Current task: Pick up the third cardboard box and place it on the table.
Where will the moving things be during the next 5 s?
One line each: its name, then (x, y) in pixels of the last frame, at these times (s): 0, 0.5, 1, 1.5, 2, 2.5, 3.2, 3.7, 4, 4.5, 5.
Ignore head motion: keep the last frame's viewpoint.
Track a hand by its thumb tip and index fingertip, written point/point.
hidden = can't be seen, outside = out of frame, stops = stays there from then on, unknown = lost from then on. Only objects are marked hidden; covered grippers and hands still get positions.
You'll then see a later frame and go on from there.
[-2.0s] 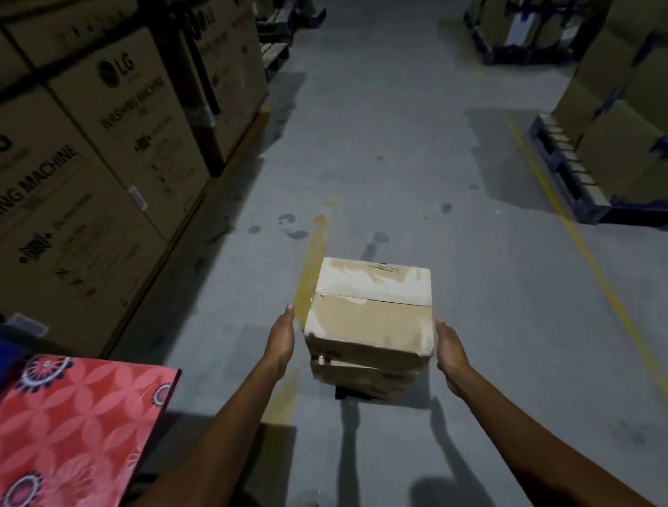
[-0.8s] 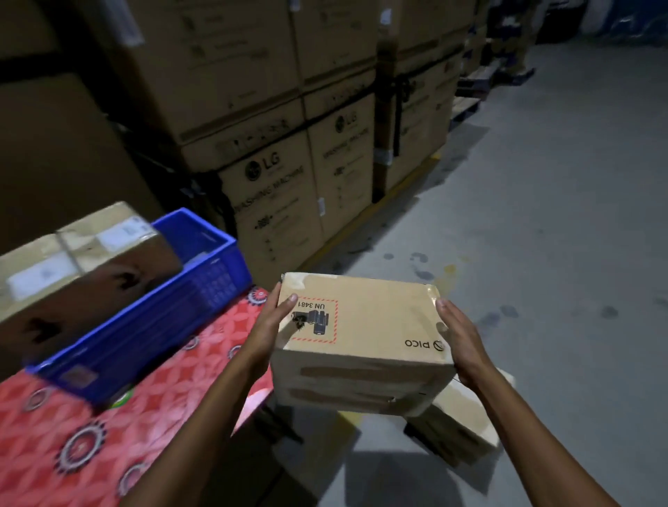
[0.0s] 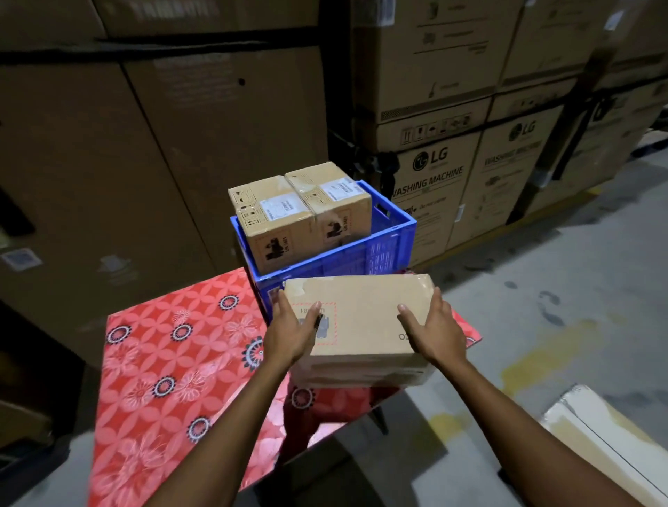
left hand: (319, 299)/(288, 293) (337, 305)/(297, 274) (336, 306)/(285, 270) (334, 277)/(299, 265) (334, 276)/(302, 274) (317, 283)/(302, 293) (333, 334)/(296, 308) (341, 339)/(298, 306) (339, 317)/(297, 294) (344, 283)/(301, 270) (343, 283)/(303, 271)
right hand: (403, 308)/(435, 289) (389, 299)/(433, 283) (393, 310)/(436, 287) (381, 278)/(429, 270) (384, 279)/(425, 266) (423, 297)/(441, 295) (389, 338)/(425, 335) (381, 342)/(429, 323) (387, 321)/(431, 310) (382, 285)/(425, 275) (383, 284)/(424, 273)

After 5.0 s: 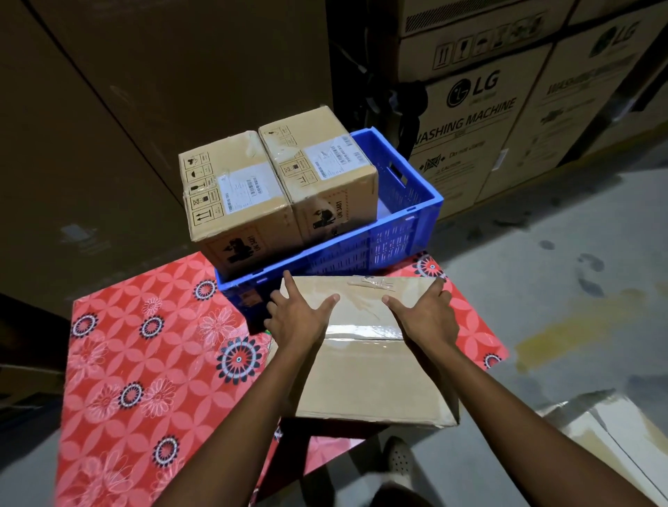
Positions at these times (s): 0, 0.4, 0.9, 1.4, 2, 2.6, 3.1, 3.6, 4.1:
taped PICO cardboard box: (365, 350) (368, 362) (358, 380) (345, 370) (348, 363) (355, 354) (355, 355) (344, 422) (358, 390)
left hand: (334, 293)/(282, 272) (308, 283)/(278, 277) (278, 299)/(253, 281) (285, 336)/(249, 298) (315, 345)/(266, 284) (326, 298)/(279, 255) (321, 297)/(283, 272) (280, 355)/(265, 335) (306, 393)/(273, 356)
right hand: (387, 296)/(445, 279) (416, 288)/(454, 285) (475, 320)/(490, 320) (418, 356)/(464, 347) (379, 351)/(456, 319) (397, 298)/(464, 289) (399, 303)/(448, 290) (440, 386)/(472, 378) (414, 418)/(458, 418)

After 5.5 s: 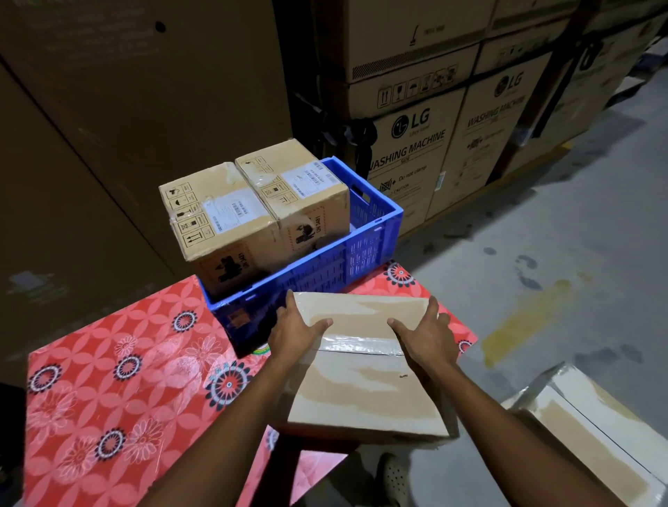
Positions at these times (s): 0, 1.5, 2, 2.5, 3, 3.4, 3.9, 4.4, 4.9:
taped PICO cardboard box: (363, 364) (395, 390) (400, 375) (374, 359) (378, 418) (375, 362) (378, 352) (382, 342) (380, 334)
left hand: (331, 319)/(290, 291) (352, 372)/(315, 352) (348, 362)/(320, 345) (332, 343)/(293, 316) (335, 318)/(355, 326) (343, 355)/(342, 310) (350, 345)/(341, 309) (363, 280)/(357, 267) (362, 274)/(351, 261)
right hand: (391, 318)/(435, 299) (447, 368)/(502, 372) (456, 355)/(512, 351) (402, 315)/(424, 274) (435, 295)/(407, 302) (412, 343)/(409, 317) (408, 349)/(415, 316) (398, 277)/(397, 273) (395, 271)/(409, 269)

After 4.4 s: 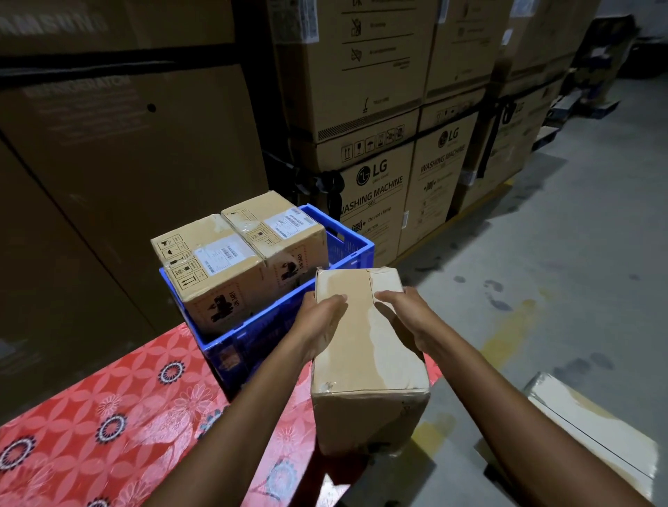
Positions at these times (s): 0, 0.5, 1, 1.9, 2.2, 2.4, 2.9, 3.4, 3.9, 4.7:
taped PICO cardboard box: (368, 358) (366, 352) (373, 363) (397, 384) (396, 377) (395, 373) (396, 352) (386, 326) (393, 359) (391, 351)
left hand: (345, 303)/(339, 294) (344, 298)/(333, 290) (349, 301)/(339, 294) (345, 353)/(367, 357) (342, 317)/(363, 329) (341, 291)/(363, 305) (343, 258)/(369, 283) (337, 284)/(361, 286) (362, 332)/(351, 329) (361, 297)/(359, 305)
right hand: (375, 296)/(374, 294) (372, 292)/(384, 291) (389, 294)/(383, 297) (459, 367)/(428, 369) (457, 327)/(428, 339) (449, 298)/(425, 314) (439, 267)/(407, 286) (460, 294)/(426, 310) (423, 331)/(434, 328) (411, 306)/(406, 305)

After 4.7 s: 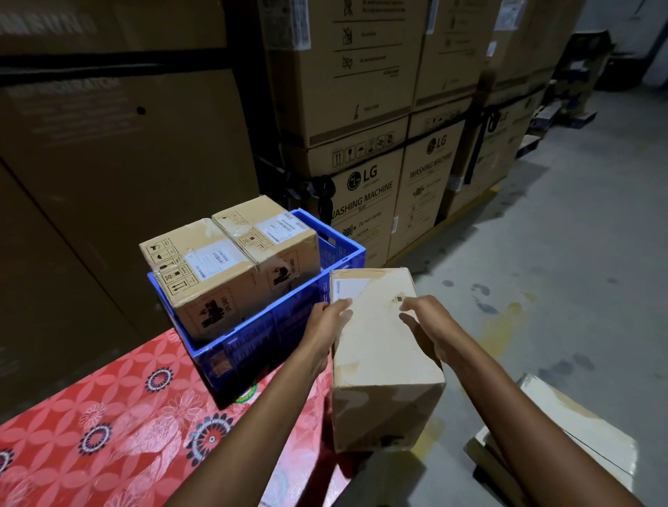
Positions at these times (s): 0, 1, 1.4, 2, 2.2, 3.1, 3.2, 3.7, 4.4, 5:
taped PICO cardboard box: (383, 355) (402, 359) (432, 354) (386, 385) (320, 403) (115, 446) (107, 433) (108, 408) (88, 409) (44, 414)
left hand: (353, 302)/(350, 309) (369, 294)/(367, 296) (445, 341)/(430, 317) (404, 385)/(386, 356) (329, 417)/(307, 389) outside outside outside outside (204, 246)/(146, 126)
right hand: (402, 310)/(397, 309) (376, 325)/(387, 316) (463, 323)/(480, 309) (476, 371)/(474, 356) (387, 381)/(398, 352) (56, 457)/(84, 421) (42, 440)/(75, 407) (71, 396)/(85, 388) (4, 407)/(40, 353) (249, 264)/(313, 146)

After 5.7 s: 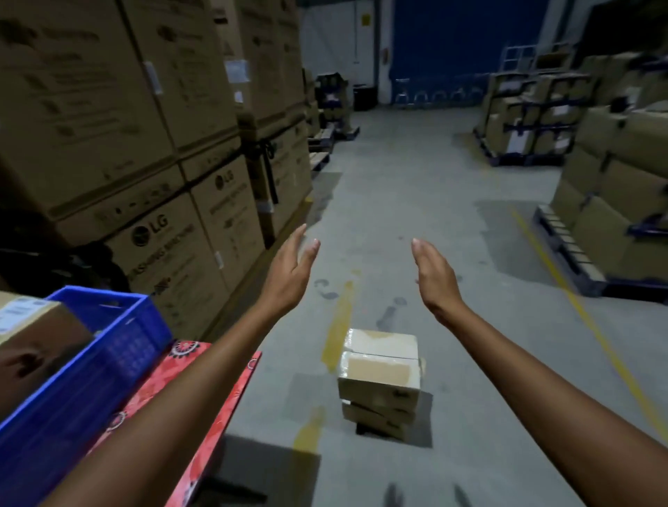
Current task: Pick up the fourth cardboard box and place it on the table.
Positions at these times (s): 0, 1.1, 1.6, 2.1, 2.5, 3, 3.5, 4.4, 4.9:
taped PICO cardboard box: (380, 368) (382, 360) (367, 316) (238, 366) (119, 460) (104, 477) (121, 453) (125, 449) (123, 447)
left hand: (317, 244)/(307, 232) (344, 345)/(350, 351) (314, 296)/(316, 298) (138, 364)/(132, 356) outside outside (50, 456)/(3, 460) (58, 432)/outside (59, 425)/outside
right hand: (411, 242)/(411, 242) (424, 355)/(421, 370) (417, 294)/(407, 300) (290, 308)/(289, 322) (176, 367)/(191, 381) (153, 388)/(175, 385) (140, 406)/(182, 367) (132, 389)/(184, 352) (131, 384)/(183, 344)

